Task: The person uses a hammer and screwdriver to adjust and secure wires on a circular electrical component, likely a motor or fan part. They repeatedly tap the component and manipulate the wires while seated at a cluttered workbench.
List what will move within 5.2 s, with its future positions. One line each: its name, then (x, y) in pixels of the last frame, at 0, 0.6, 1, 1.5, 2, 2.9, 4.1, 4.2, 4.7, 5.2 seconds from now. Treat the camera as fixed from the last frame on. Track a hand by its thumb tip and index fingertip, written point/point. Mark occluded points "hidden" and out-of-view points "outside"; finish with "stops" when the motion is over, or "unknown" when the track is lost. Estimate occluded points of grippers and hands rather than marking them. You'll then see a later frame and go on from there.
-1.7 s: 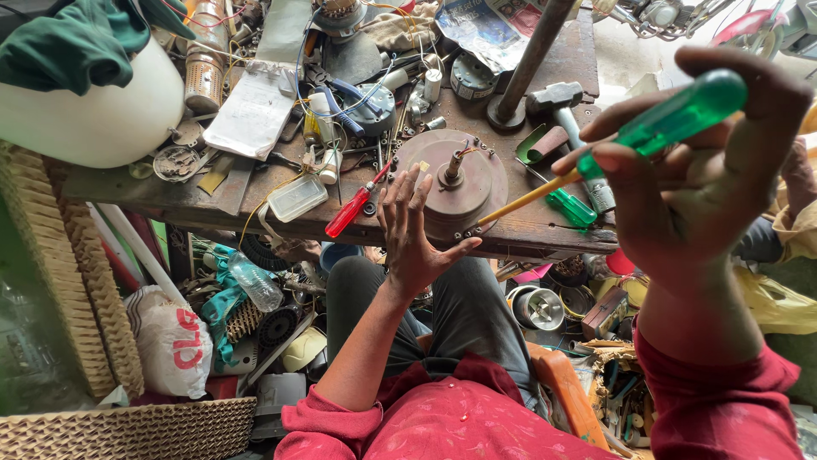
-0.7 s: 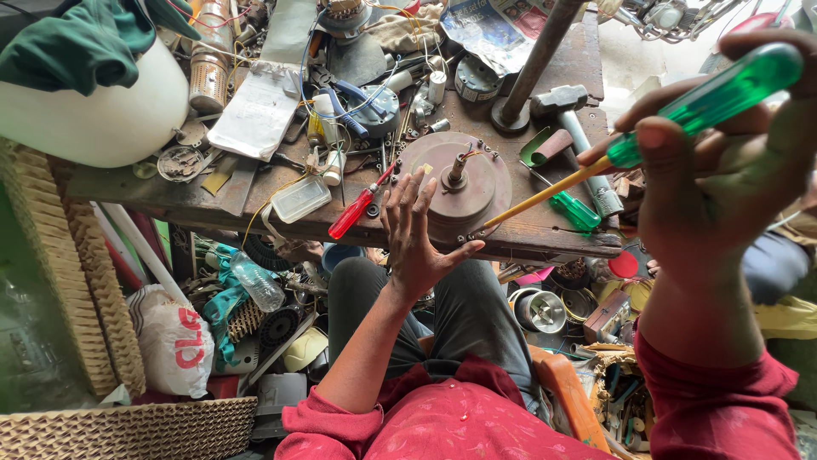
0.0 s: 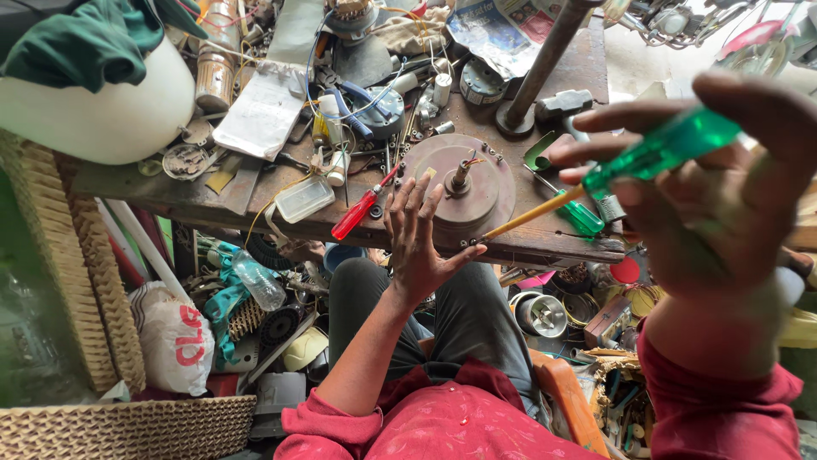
long screwdriver with green handle and yellow shaft: (606, 178) (599, 189) (595, 194) (610, 180) (590, 199) (624, 150) (584, 195) (587, 200) (570, 224) (599, 229)
round brown fan motor with shaft: (457, 190) (457, 190) (457, 190) (457, 190) (457, 190) (457, 190) (469, 176) stops
left hand: (485, 248)/(439, 187) (485, 249)/(439, 187) (484, 248)/(438, 189) (486, 254)/(439, 189) (485, 251)/(454, 196) (490, 220)/(451, 162) (478, 172)/(479, 153) stops
right hand: (598, 190)/(721, 101) (588, 200)/(680, 86) (594, 208)/(644, 119) (584, 185)/(641, 68) (583, 205)/(640, 113) (592, 144)/(632, 101) (737, 145)/(684, 201) (733, 140)/(668, 206) (813, 280)/(698, 273) outside/(726, 291)

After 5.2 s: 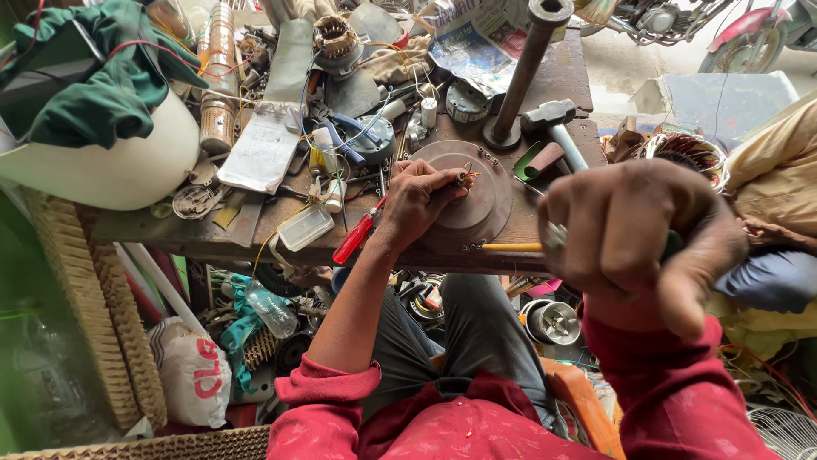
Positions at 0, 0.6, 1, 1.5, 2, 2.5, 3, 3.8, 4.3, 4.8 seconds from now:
long screwdriver with green handle and yellow shaft: (529, 248) (513, 246) (509, 237) (508, 244) (526, 217) (514, 237) (502, 233) (525, 235) (615, 257) (635, 250)
left hand: (463, 194)/(464, 173) (463, 195)/(463, 173) (463, 195)/(464, 174) (463, 193)/(462, 171) (465, 191)/(464, 170) (464, 194)/(465, 172) (465, 191)/(464, 171) (467, 195)/(466, 173) (465, 184)/(455, 166) (466, 185)/(446, 173)
right hand: (703, 360)/(651, 299) (680, 346)/(643, 310) (618, 282)/(627, 272) (603, 267)/(577, 286) (638, 177)/(599, 226) (642, 290)/(626, 259) (584, 217)/(578, 255) (627, 230)/(597, 283) (794, 331)/(730, 331) (785, 290)/(744, 295)

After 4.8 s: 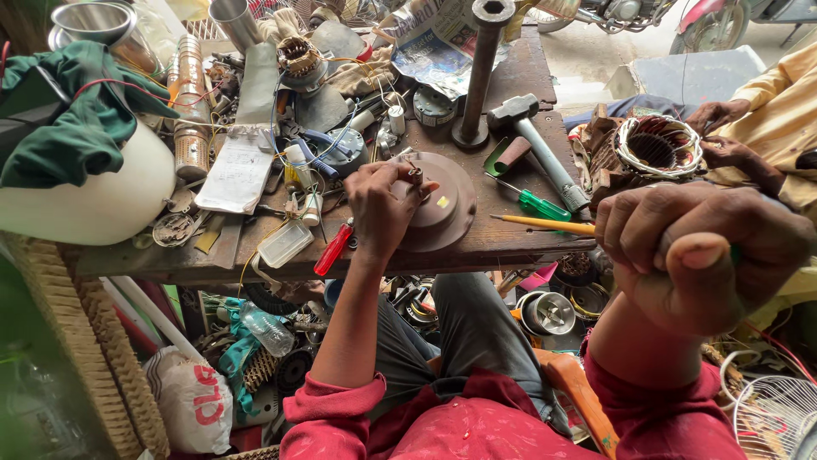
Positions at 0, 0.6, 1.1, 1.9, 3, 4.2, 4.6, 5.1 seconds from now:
long screwdriver with green handle and yellow shaft: (574, 227) (538, 180) (527, 150) (495, 146) (522, 137) (578, 249) (572, 250) (510, 250)
round brown fan motor with shaft: (424, 202) (427, 220) (414, 220) (396, 207) (405, 206) (429, 195) stops
left hand: (435, 184)/(414, 174) (424, 213)/(425, 206) (428, 228)/(426, 219) (421, 241)/(417, 233) (418, 207)/(415, 198) (435, 190)/(433, 180) stops
right hand: (701, 249)/(676, 259) (626, 200)/(601, 208) (421, 212)/(447, 208) (409, 131)/(402, 131) (427, 164)/(427, 155) (493, 233)/(487, 223) (490, 234)/(482, 225) (484, 230)/(483, 224)

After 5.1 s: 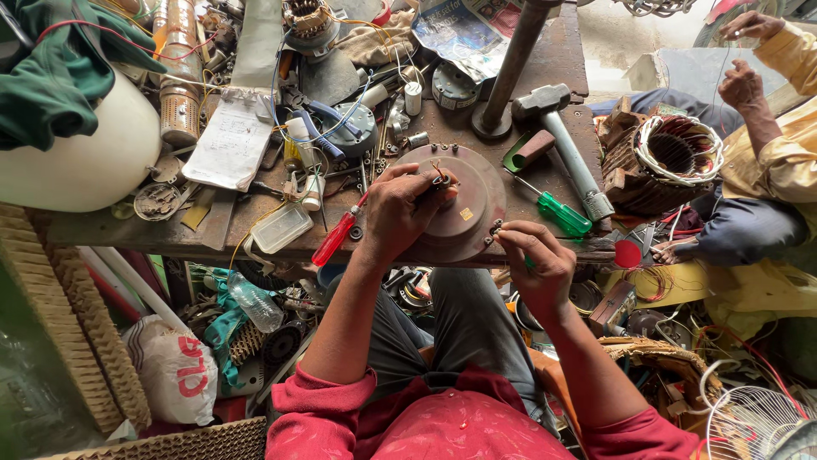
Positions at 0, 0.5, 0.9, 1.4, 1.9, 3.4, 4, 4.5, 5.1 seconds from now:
long screwdriver with green handle and yellow shaft: (529, 261) (584, 277) (629, 270) (615, 161) (580, 171) (573, 233) (573, 271) (536, 194) (557, 195)
left hand: (454, 192)/(452, 178) (460, 191)/(457, 178) (458, 225)/(434, 212) (485, 250)/(470, 248) (481, 249)/(469, 248) (474, 251)/(412, 207) (462, 198)/(401, 139) stops
right hand: (502, 235)/(502, 230) (505, 245)/(501, 234) (731, 235)/(699, 217) (760, 18)/(717, 54) (682, 34)/(631, 40) (582, 228)/(588, 149) (598, 263)/(554, 218) (511, 179)/(520, 92) (564, 179)/(566, 97)

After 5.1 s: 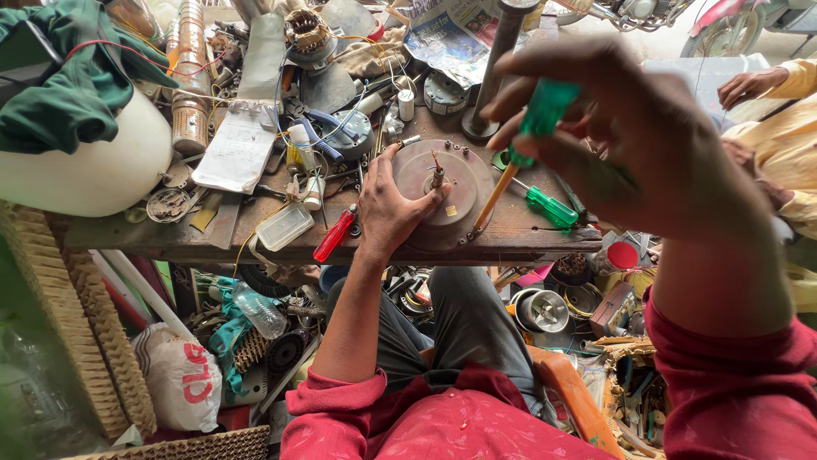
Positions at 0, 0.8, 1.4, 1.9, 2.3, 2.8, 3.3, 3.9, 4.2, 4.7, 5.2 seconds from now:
long screwdriver with green handle and yellow shaft: (520, 156) (531, 169) (526, 172) (486, 132) (507, 148) (514, 163) (531, 158) (531, 195) (523, 155) (560, 166) (561, 165)
right hand: (526, 143)/(519, 70) (557, 162)/(516, 116) (517, 163)/(518, 103) (425, 113)/(449, 173) (511, 62)/(529, 143) outside/(544, 108) (579, 81)/(525, 127) (569, 135)/(555, 143) (524, 133)/(510, 79) (544, 139)/(580, 47) (563, 131)/(593, 77)

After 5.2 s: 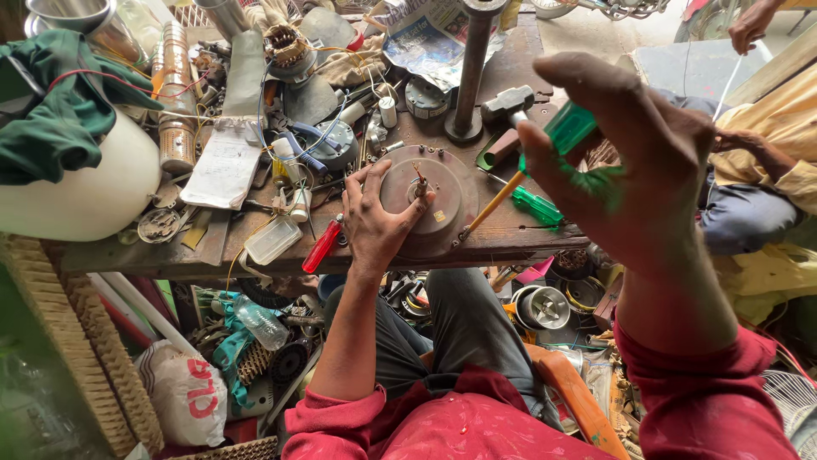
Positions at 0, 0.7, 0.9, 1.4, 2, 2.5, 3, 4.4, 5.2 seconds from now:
long screwdriver with green handle and yellow shaft: (525, 169) (510, 177) (513, 167) (529, 126) (565, 184) (473, 225) (489, 224) (476, 210) (464, 231)
left hand: (436, 199)/(388, 164) (426, 192)/(429, 180) (426, 193)/(426, 180) (431, 191)/(420, 174) (436, 194)/(434, 185) stops
right hand: (525, 134)/(547, 80) (496, 160)/(471, 71) (503, 154)/(500, 62) (519, 179)/(541, 167) (519, 129)/(511, 173) (525, 186)/(521, 200) (571, 213)/(584, 212) (592, 191)/(595, 198) (573, 270)/(581, 250)

